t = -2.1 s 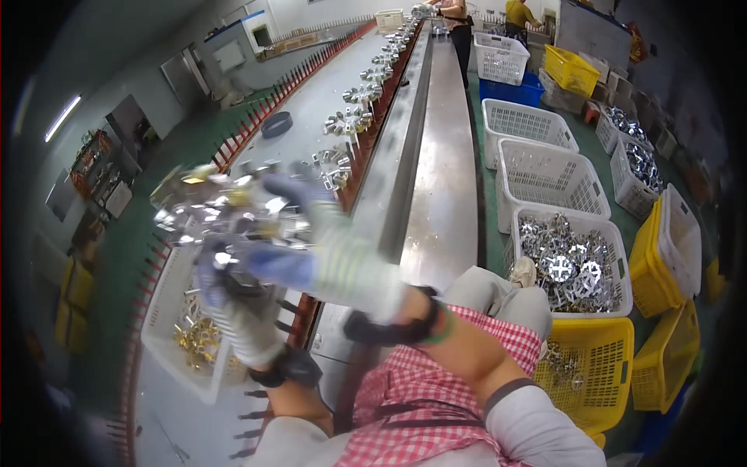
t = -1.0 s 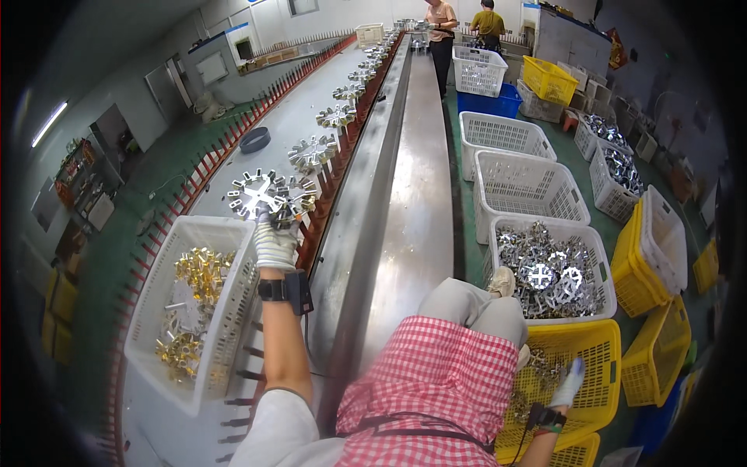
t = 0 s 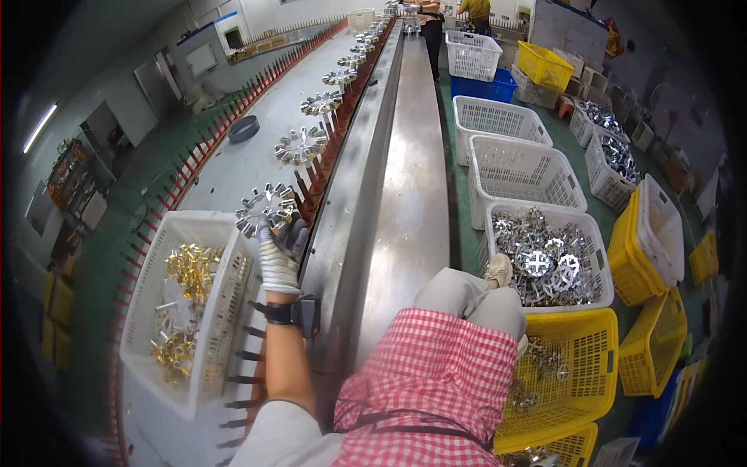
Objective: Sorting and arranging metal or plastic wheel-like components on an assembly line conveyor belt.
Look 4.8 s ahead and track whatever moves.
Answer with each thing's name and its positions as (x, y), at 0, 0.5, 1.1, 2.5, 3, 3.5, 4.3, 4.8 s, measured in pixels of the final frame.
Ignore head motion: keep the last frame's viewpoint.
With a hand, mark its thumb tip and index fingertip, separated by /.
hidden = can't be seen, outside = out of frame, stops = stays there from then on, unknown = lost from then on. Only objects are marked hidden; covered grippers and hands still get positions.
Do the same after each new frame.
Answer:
bunch of silver spoked wheels: (266, 210) (257, 178) (490, 331) hidden hidden hidden hidden hidden
bunch of silver spoked wheels: (322, 103) (322, 103) (322, 103) (257, 125) (503, 349) (523, 421) hidden hidden
bunch of silver spoked wheels: hidden hidden hidden hidden (286, 151) (279, 159) (270, 169) (243, 165)
left hand: (255, 220)/(272, 215) (254, 182)/(263, 181) (481, 338)/(490, 320) (239, 165)/(242, 141) (484, 329)/(487, 323) (266, 176)/(294, 170) (259, 175)/(272, 177) (232, 185)/(237, 167)
right hand: (561, 440)/(557, 441) (566, 372)/(566, 374) (522, 325)/(507, 304) (573, 356)/(568, 352) (532, 348)/(514, 333) (535, 423)/(524, 425) (566, 359)/(555, 351) (490, 342)/(470, 338)

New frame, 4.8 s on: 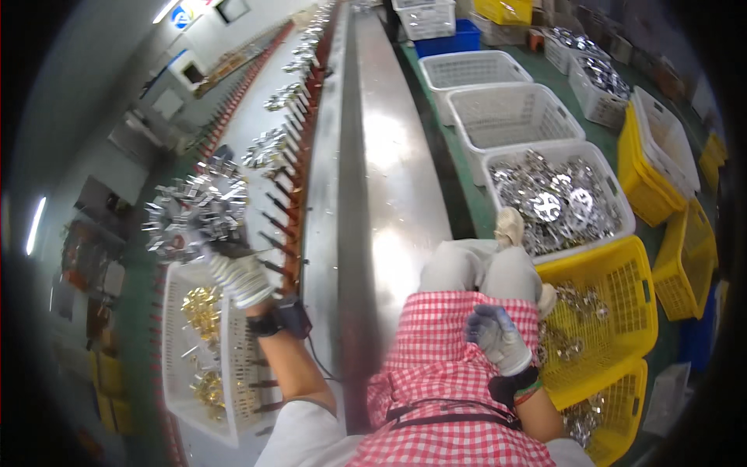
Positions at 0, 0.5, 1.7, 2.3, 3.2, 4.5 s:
bunch of silver spoked wheels: (196, 212) (518, 325) hidden hidden hidden hidden
bunch of silver spoked wheels: hidden (275, 181) (225, 195) (417, 269) hidden hidden
bunch of silver spoked wheels: hidden hidden hidden (249, 141) (249, 141) (184, 264)
left hand: (196, 233)/(197, 214) (487, 327)/(490, 298) (225, 202)/(233, 192) (414, 271)/(423, 248) (379, 284)/(394, 274) (216, 291)/(211, 269)
right hand: (503, 310)/(481, 311) (533, 313)/(526, 299) (588, 308)/(581, 304) (548, 295)/(519, 270) (584, 289)/(567, 280) (513, 287)/(495, 286)

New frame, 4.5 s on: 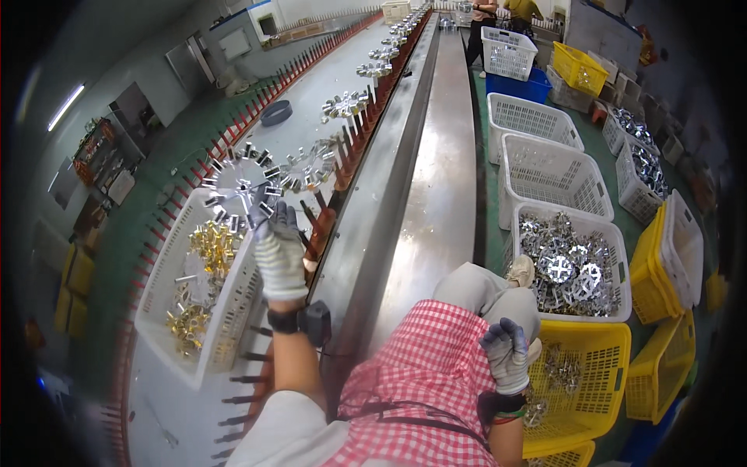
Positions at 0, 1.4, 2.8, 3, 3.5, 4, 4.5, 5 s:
bunch of silver spoked wheels: (242, 187) (565, 368) hidden hidden hidden hidden hidden hidden
bunch of silver spoked wheels: (345, 104) (345, 104) (267, 139) (446, 243) (566, 375) hidden hidden hidden
bunch of silver spoked wheels: hidden hidden (345, 127) (345, 127) (345, 127) (297, 199) (281, 151) (273, 179)
left hand: (260, 224)/(264, 203) (353, 217)/(365, 210) (271, 178)/(273, 158) (421, 263)/(428, 259) (446, 262)/(459, 259) (289, 217)/(298, 212) (295, 173)/(295, 168) (272, 203)/(272, 193)
right hand: (520, 327)/(506, 321) (587, 383)/(580, 366) (549, 338)/(531, 324) (540, 341)/(518, 323) (583, 380)/(572, 364) (572, 358)/(561, 343) (555, 343)/(544, 333) (551, 342)/(540, 335)

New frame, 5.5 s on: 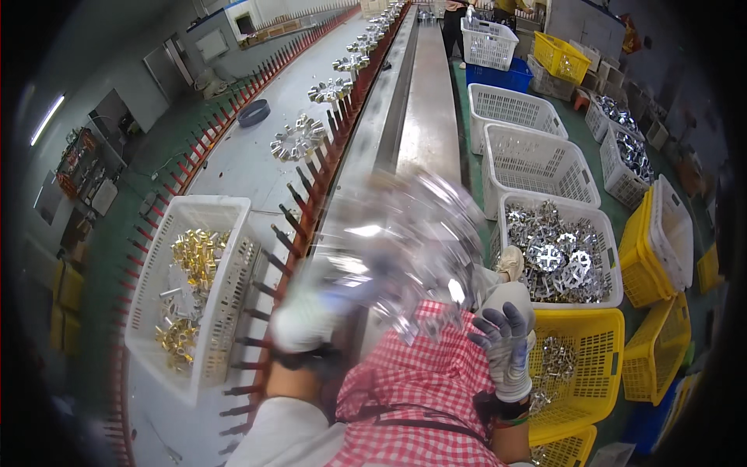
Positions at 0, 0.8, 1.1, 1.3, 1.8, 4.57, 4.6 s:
bunch of silver spoked wheels: (299, 138) (257, 199) (234, 223) (208, 181) (218, 185) (561, 354) (563, 355)
left hand: (357, 291)/(361, 269) (263, 225)/(278, 216) (230, 241)/(243, 226) (239, 217)/(235, 196) (223, 202)/(227, 189) (457, 274)/(460, 255) (433, 257)/(436, 240)
right hand: (522, 338)/(506, 308) (576, 358)/(566, 348) (521, 328)/(507, 322) (518, 327)/(503, 322) (516, 328)/(503, 324) (571, 357)/(560, 340) (576, 359)/(567, 346)

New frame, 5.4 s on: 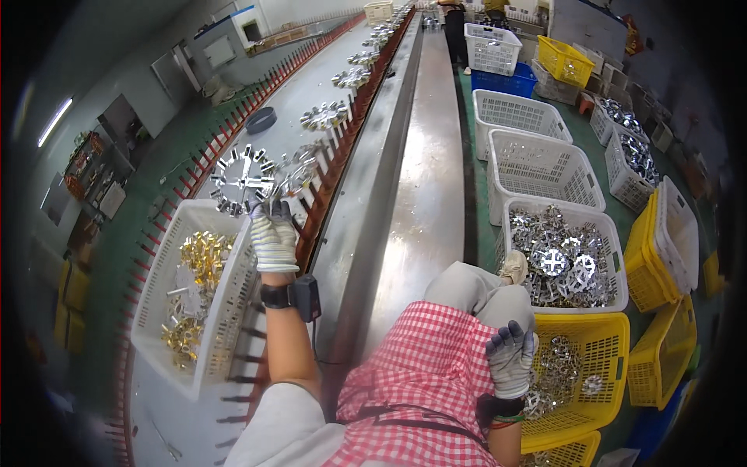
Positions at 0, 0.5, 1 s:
bunch of silver spoked wheels: (244, 179) (238, 206) (224, 253)
left hand: (258, 199)/(261, 188) (241, 234)/(242, 217) (215, 281)/(220, 264)
right hand: (531, 334)/(515, 325) (525, 338)/(507, 331) (430, 310)/(406, 295)

